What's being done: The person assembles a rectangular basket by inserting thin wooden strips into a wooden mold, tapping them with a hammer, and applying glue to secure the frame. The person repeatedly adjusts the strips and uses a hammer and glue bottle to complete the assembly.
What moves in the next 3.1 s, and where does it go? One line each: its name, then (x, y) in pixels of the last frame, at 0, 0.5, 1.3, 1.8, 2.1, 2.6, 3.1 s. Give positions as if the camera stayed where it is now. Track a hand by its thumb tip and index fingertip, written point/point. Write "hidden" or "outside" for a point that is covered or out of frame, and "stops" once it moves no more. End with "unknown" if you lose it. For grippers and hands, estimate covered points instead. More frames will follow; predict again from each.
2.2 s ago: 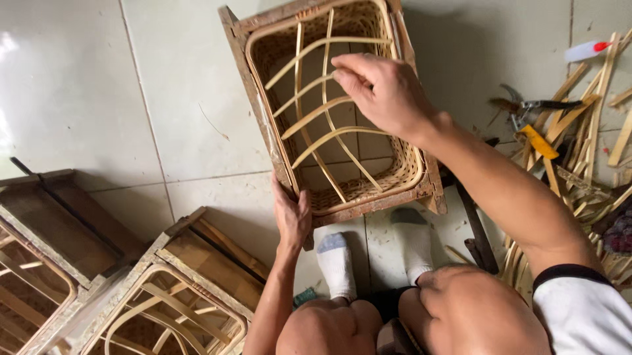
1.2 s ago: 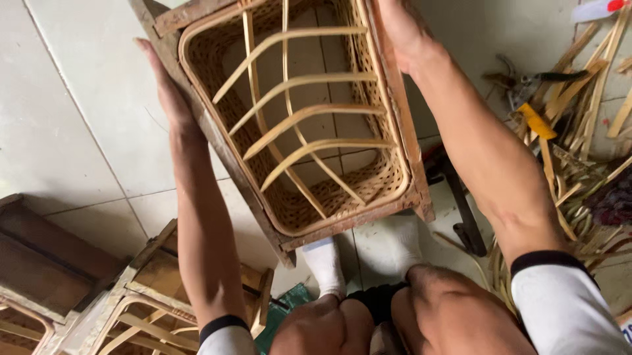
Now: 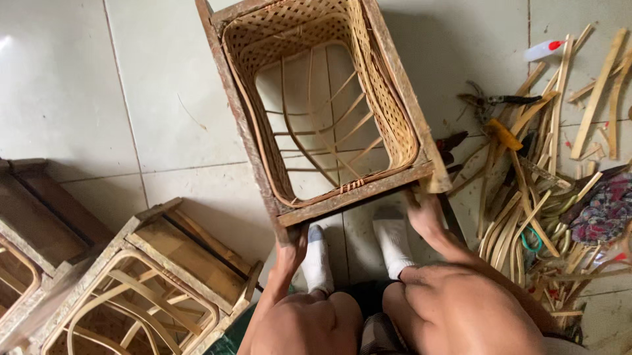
wooden mold with woven basket and strips: (318, 106) (316, 120) (326, 124) (326, 140) (326, 136) (328, 133) (319, 127)
left hand: (305, 223)/(294, 211) (301, 233)/(295, 217) (339, 226)/(338, 209) (341, 238)/(341, 216) (343, 237)/(343, 215) (346, 236)/(345, 213) (354, 236)/(343, 209)
right hand: (402, 189)/(410, 180) (411, 226)/(414, 215) (284, 83)/(287, 69) (315, 107)/(301, 87) (292, 88)/(287, 74) (290, 90)/(282, 69) (302, 95)/(300, 80)

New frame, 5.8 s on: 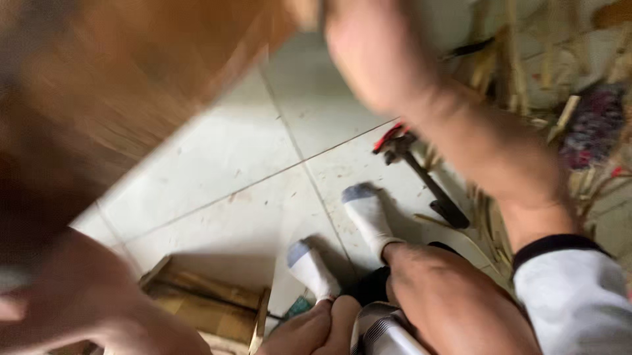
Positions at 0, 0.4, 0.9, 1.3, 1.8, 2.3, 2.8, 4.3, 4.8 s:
wooden mold with woven basket and strips: (128, 99) (205, 98) (209, 120) (217, 105) (230, 136) (267, 139) (266, 115) (247, 131) (244, 129)
hammer: (425, 177) (425, 177) (425, 177) (426, 168) (379, 165) (329, 207) (237, 222) (249, 14) (272, 13)
left hand: outside/(7, 236) (252, 245)/(248, 232) (253, 254)/(238, 246) (271, 206)/(272, 184) (279, 249)/(275, 227) (243, 237)/(243, 221) (226, 241)/(244, 221) (248, 231)/(240, 220) (246, 233)/(240, 222)

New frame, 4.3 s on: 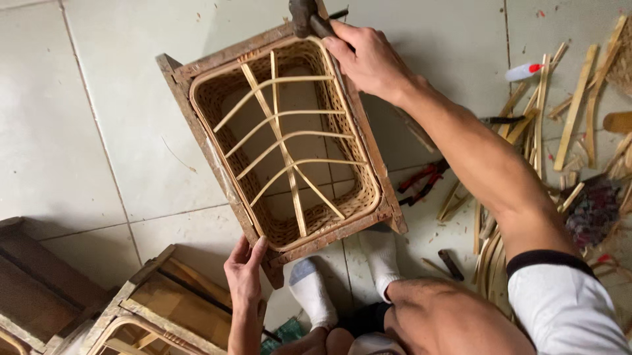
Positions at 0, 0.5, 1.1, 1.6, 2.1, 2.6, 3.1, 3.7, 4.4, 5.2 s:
wooden mold with woven basket and strips: (282, 146) (281, 143) (277, 145) (279, 144) (278, 142) (278, 141) (276, 141) (277, 147) (264, 146) (271, 144)
hammer: (346, 54) (365, 59) (377, 102) (382, 83) (368, 85) (399, 144) (432, 220) (438, 247) (422, 248) (422, 248)
white glue bottle with red cap: (522, 72) (522, 72) (522, 72) (522, 72) (522, 72) (522, 72) (522, 72) (522, 72) (522, 72) (499, 56)
left hand: (262, 243)/(254, 229) (259, 244)/(253, 231) (259, 246)/(253, 232) (260, 242)/(254, 229) (260, 242)/(254, 228) (260, 243)/(248, 226) (295, 261)/(308, 239) (303, 255)/(294, 233) (284, 272)/(272, 252) (295, 257)/(287, 243)
right hand: (330, 42)/(322, 38) (343, 39)/(335, 26) (366, 91)/(359, 76) (364, 62)/(355, 49) (359, 70)/(359, 47) (390, 140)/(383, 126) (424, 224)/(427, 202) (430, 251)/(434, 245) (485, 178)/(490, 169) (480, 57)/(494, 46)

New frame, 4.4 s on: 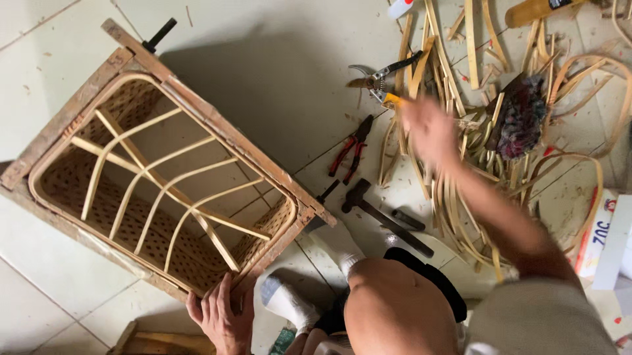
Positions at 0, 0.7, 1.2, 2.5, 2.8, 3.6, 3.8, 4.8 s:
wooden mold with woven basket and strips: (163, 179) (170, 173) (194, 196) (215, 187) (214, 190) (207, 193) (207, 195) (202, 198)
white glue bottle with red cap: (400, 8) outside (122, 150) (95, 149) (97, 149) (111, 110) (115, 110) (202, 118)
left hand: (249, 285)/(225, 274) (251, 267)/(236, 259) (154, 250)/(139, 248) (129, 204)/(72, 210) (126, 206)/(67, 214) (125, 216)/(68, 217) (124, 216)/(67, 220) (122, 225)/(79, 222)
right hand: (400, 116)/(403, 104) outside (165, 145)/(137, 122) (147, 127)/(125, 112) (144, 123)/(117, 114) (161, 90)/(139, 78) (160, 87)/(135, 75) (234, 121)/(242, 116)

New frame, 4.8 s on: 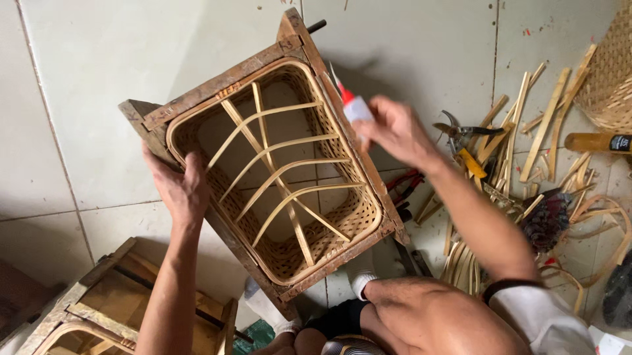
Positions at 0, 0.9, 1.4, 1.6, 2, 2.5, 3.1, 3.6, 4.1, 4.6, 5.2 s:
wooden mold with woven basket and strips: (272, 170) (267, 168) (263, 164) (261, 162) (260, 157) (252, 154) (249, 159) (261, 169) (263, 171) (276, 175) (290, 176)
white glue bottle with red cap: (357, 108) (362, 154) (368, 165) (373, 180) (377, 190) (378, 200) (396, 237) (383, 232) (383, 231) (360, 236) (349, 241)
left hand: (192, 156)/(153, 133) (186, 155)/(144, 130) (182, 155)/(141, 126) (181, 150)/(135, 125) (175, 150)/(134, 119) (169, 149)/(129, 114) (166, 149)/(135, 117) (221, 232)/(193, 210) (265, 276)/(229, 244) (274, 274)/(234, 240) (279, 272)/(239, 239)
right hand: (359, 123)/(357, 120) (366, 156)/(362, 160) (372, 168)/(367, 170) (378, 184)/(373, 184) (380, 193)/(377, 195) (380, 203)/(382, 209) (395, 240)/(394, 241) (394, 238)/(388, 219) (395, 236)/(388, 220) (375, 235)/(363, 225) (366, 244)/(353, 231)

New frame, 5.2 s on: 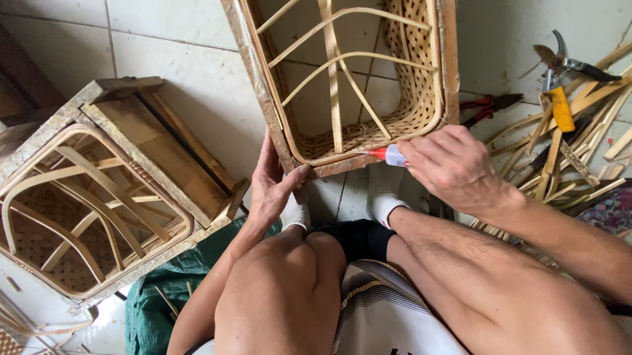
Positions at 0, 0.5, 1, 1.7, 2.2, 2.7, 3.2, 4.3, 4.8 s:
wooden mold with woven basket and strips: (346, 64) (353, 63) (356, 54) (362, 48) (363, 48) (363, 40) (366, 36) (361, 31) (359, 31)
white glue bottle with red cap: (393, 155) (374, 156) (370, 133) (299, 115) (294, 98) (287, 69) (278, 47) outside outside
left hand: (304, 170)/(271, 125) (308, 168)/(274, 123) (301, 161)/(278, 123) (300, 162)/(286, 129) (300, 164)/(287, 130) (303, 165)/(288, 130) (304, 165)/(290, 132) (307, 167)/(293, 133) (309, 169)/(293, 136)
right hand: (411, 165)/(403, 141) (391, 167)/(381, 144) (389, 135)/(379, 116) (307, 100)/(290, 95) (292, 83)/(284, 74) (293, 60)/(276, 49) (286, 30)/(271, 24) outside outside

